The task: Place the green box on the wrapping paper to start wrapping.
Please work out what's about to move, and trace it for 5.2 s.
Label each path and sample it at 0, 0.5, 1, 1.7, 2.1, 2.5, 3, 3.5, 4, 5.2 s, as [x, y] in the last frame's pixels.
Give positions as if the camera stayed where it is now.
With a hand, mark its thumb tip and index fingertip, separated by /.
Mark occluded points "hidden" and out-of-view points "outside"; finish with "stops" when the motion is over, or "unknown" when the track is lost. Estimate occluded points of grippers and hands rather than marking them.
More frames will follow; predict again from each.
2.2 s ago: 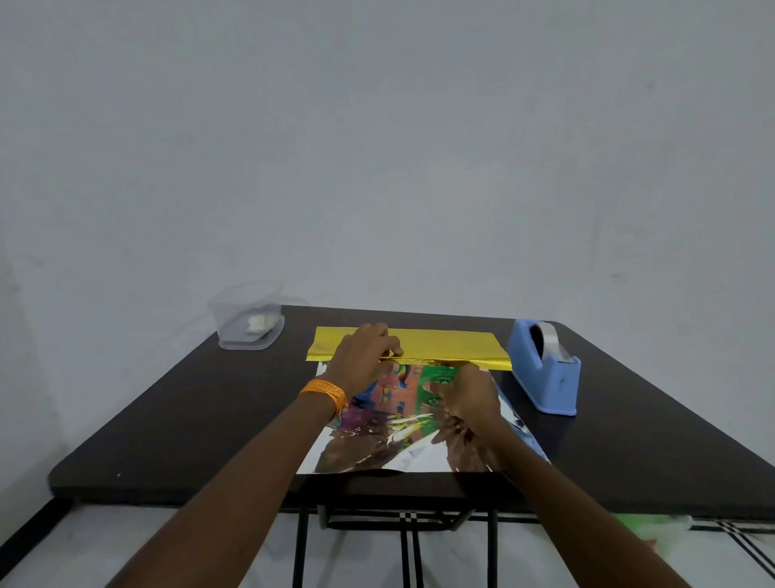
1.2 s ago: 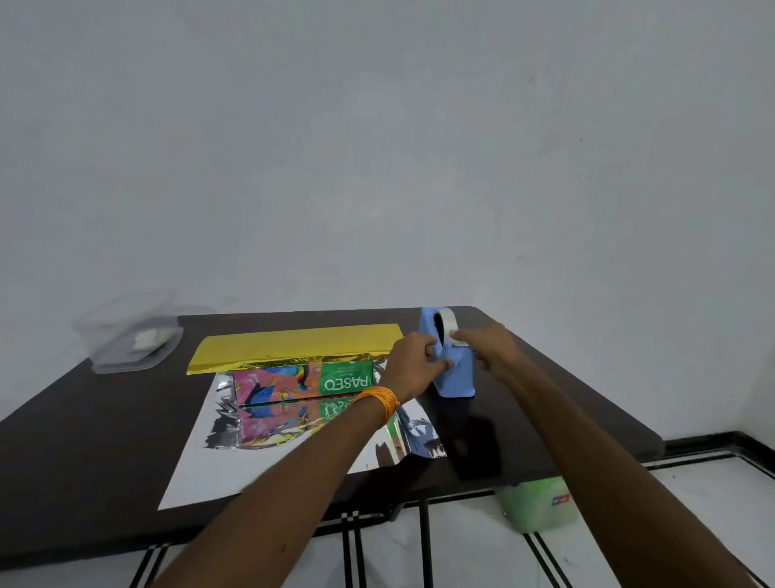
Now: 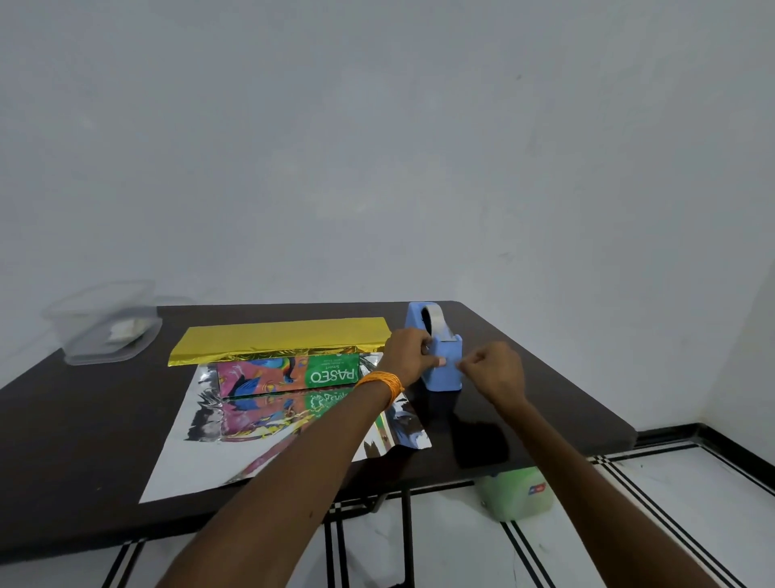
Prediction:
piece of clear tape: [458, 361] [363, 350] [332, 365] hidden hidden hidden hidden hidden hidden hidden
piece of clear tape: hidden hidden hidden hidden hidden hidden hidden hidden [447, 345] [382, 354]
left hand: [444, 364]/[427, 358] [334, 342]/[334, 325] [315, 352]/[318, 339] [315, 352]/[316, 342] [314, 353]/[315, 344] [318, 352]/[317, 344] [429, 350]/[407, 347] [447, 360]/[427, 359] [447, 359]/[429, 359] [323, 335]/[329, 330]
right hand: [461, 367]/[473, 381] [366, 352]/[360, 360] [329, 366]/[319, 318] [344, 358]/[363, 318] [334, 362]/[361, 315] [400, 322]/[418, 310] [443, 335]/[455, 339] [444, 319]/[450, 331] [446, 342]/[452, 362] [383, 355]/[385, 364]

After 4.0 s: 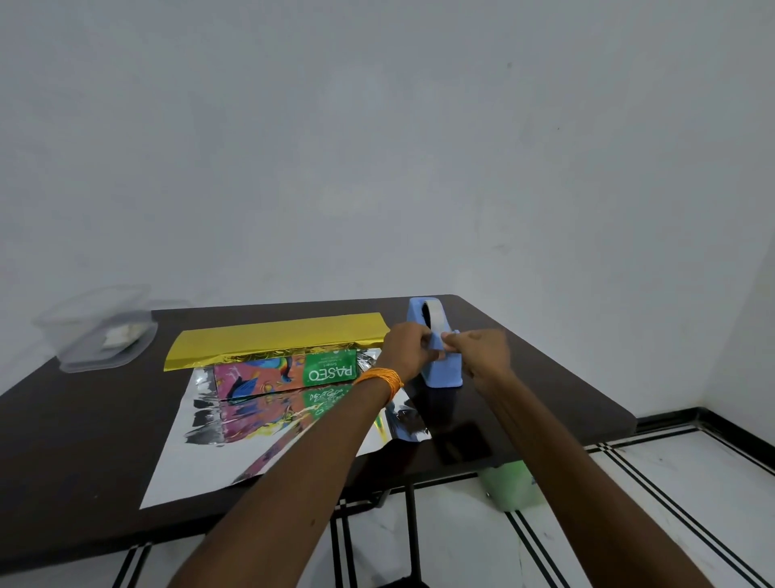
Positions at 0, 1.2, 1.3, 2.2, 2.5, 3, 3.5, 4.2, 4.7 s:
green and pink Paseo tissue box: [287, 372] [287, 372] [287, 372] [274, 381] [270, 382] [273, 381] [274, 382] [273, 380] [267, 380]
piece of clear tape: [444, 339] [378, 351] [332, 355] [232, 369] hidden hidden hidden hidden hidden
left hand: [445, 353]/[427, 354] [319, 334]/[324, 328] [273, 336]/[275, 328] [225, 364]/[227, 351] stops
right hand: [443, 337]/[450, 356] [380, 352]/[382, 360] [333, 355]/[335, 361] [228, 372]/[213, 330] [227, 373]/[207, 334] [225, 364]/[216, 324] [228, 359]/[232, 319] [226, 358]/[242, 323] [254, 355]/[270, 332]

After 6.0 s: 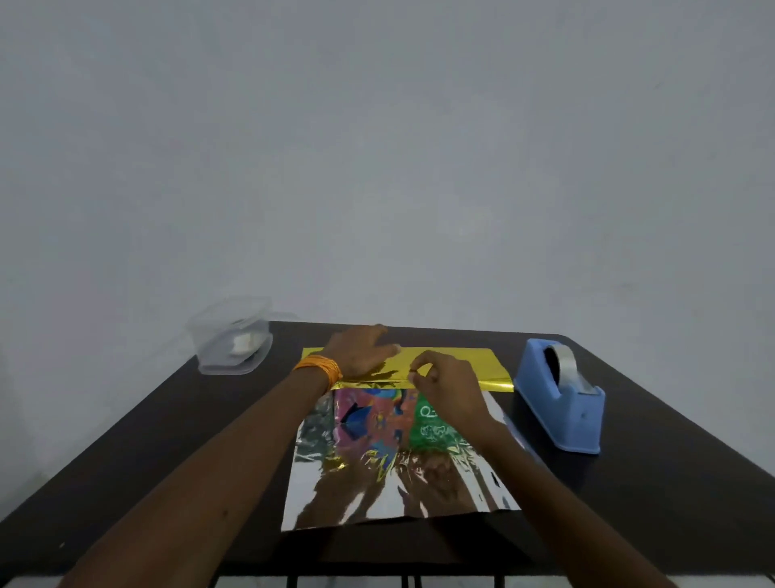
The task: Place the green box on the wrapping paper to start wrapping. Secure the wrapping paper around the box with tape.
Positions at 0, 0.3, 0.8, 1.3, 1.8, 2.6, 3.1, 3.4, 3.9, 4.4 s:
gold foil wrapping paper: [406, 412] [388, 406] [385, 394] [381, 414] [385, 419] [382, 424] [382, 415] [381, 404] [379, 402] [382, 422]
left hand: [399, 345]/[385, 337] [380, 345]/[357, 358] [371, 340]/[360, 327] [356, 323]/[352, 325] [359, 365]/[346, 378] [319, 378]/[311, 352] [312, 349]/[303, 339] [304, 336]/[294, 312] [290, 334]/[288, 325] [223, 394]/[249, 392]
right hand: [411, 373]/[413, 371] [416, 367]/[406, 364] [348, 375]/[381, 365] [401, 425]/[370, 362] [391, 396]/[382, 355] [416, 375]/[410, 370] [419, 351]/[418, 346] [421, 355]/[419, 343] [442, 340]/[435, 339] [465, 388]/[453, 401]

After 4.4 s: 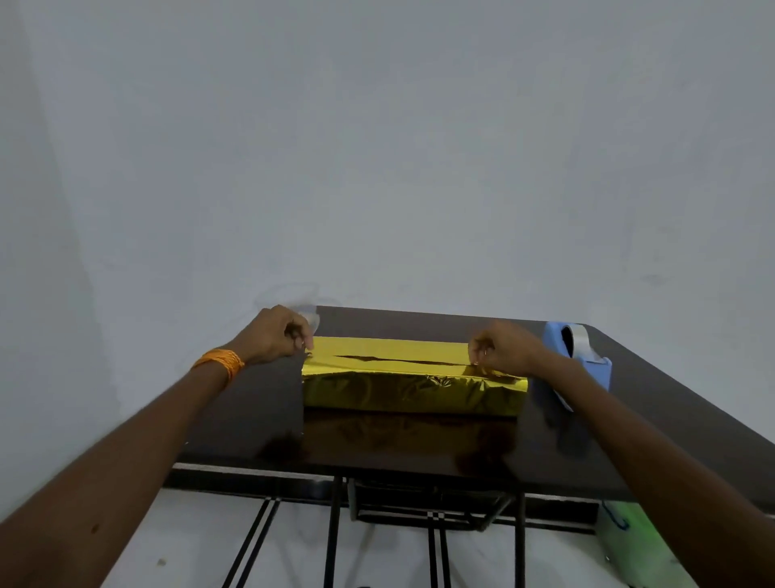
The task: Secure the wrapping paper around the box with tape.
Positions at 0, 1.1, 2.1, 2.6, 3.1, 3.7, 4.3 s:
left hand: [290, 350]/[310, 348] [408, 373]/[402, 354] [410, 376]/[401, 348] [478, 348]/[472, 345] [581, 368]/[564, 352] [596, 381]/[571, 371] [591, 379]/[571, 374]
right hand: [485, 354]/[474, 364] [424, 380]/[424, 360] [426, 376]/[426, 352] [501, 336]/[498, 343] [607, 351]/[631, 369] [588, 348]/[599, 355] [592, 365]/[596, 374]

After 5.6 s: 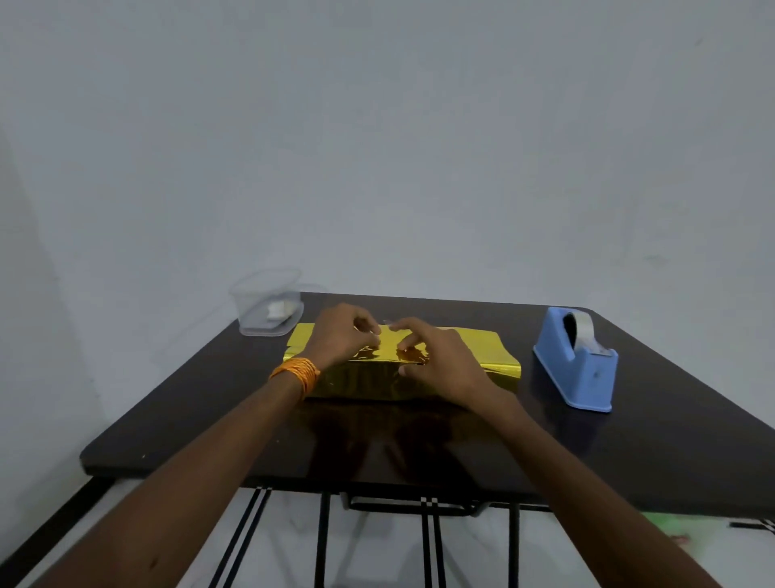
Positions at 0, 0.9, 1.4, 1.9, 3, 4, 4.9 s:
piece of clear tape: hidden [407, 316] [393, 333] [395, 352] hidden hidden hidden
left hand: [378, 338]/[376, 335] [387, 347]/[384, 344] [385, 347]/[383, 345] [384, 347]/[385, 342] [392, 351]/[380, 349] [397, 353]/[385, 353] [597, 372]/[568, 359]
right hand: [397, 370]/[391, 327] [410, 323]/[409, 325] [393, 332]/[383, 306] [395, 351]/[386, 316] [403, 349]/[411, 324] [430, 342]/[432, 320] [599, 343]/[603, 355]

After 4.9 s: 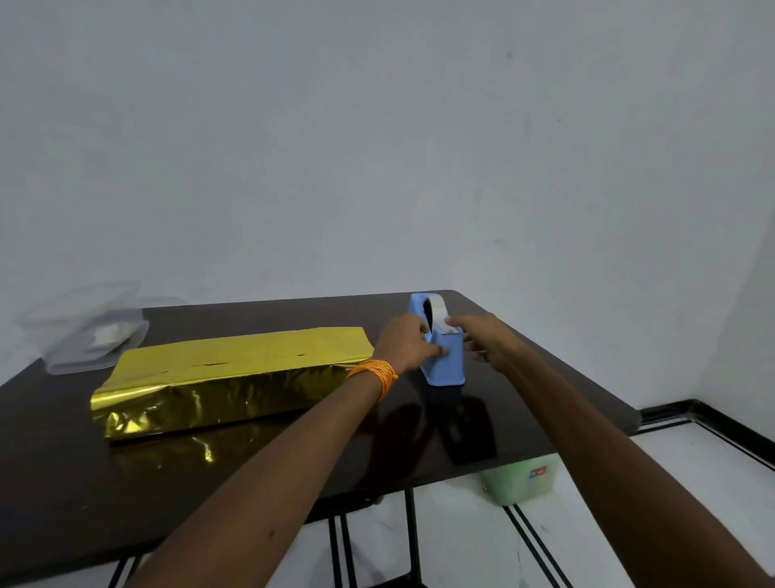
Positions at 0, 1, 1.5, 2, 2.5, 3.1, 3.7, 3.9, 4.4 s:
piece of clear tape: hidden [448, 333] [462, 356] [360, 346] [310, 334] [304, 350] hidden hidden hidden
left hand: [448, 351]/[426, 342] [450, 351]/[432, 342] [447, 352]/[430, 341] [297, 323]/[303, 319] [279, 346]/[275, 348] stops
right hand: [449, 324]/[452, 334] [450, 334]/[453, 345] [463, 360]/[473, 376] [356, 348]/[354, 311] [304, 332]/[297, 305] [299, 349]/[287, 318] [322, 348]/[322, 321] [305, 347]/[325, 322] [310, 339]/[334, 314]

